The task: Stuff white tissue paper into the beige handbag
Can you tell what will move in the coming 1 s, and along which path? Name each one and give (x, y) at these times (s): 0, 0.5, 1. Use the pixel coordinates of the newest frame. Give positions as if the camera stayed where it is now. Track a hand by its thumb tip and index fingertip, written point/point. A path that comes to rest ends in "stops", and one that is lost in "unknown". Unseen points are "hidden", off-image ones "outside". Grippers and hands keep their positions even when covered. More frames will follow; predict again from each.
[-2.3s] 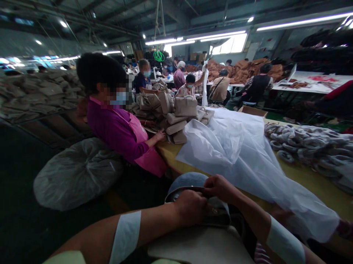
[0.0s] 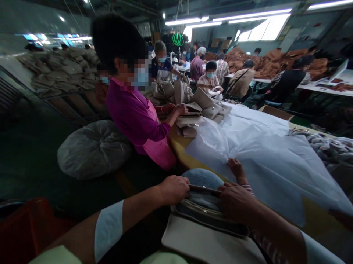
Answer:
left hand: (187, 196)/(184, 195) (184, 191)/(183, 195) (197, 203)/(202, 193)
right hand: (221, 203)/(222, 205) (229, 199)/(223, 203) (216, 214)/(207, 193)

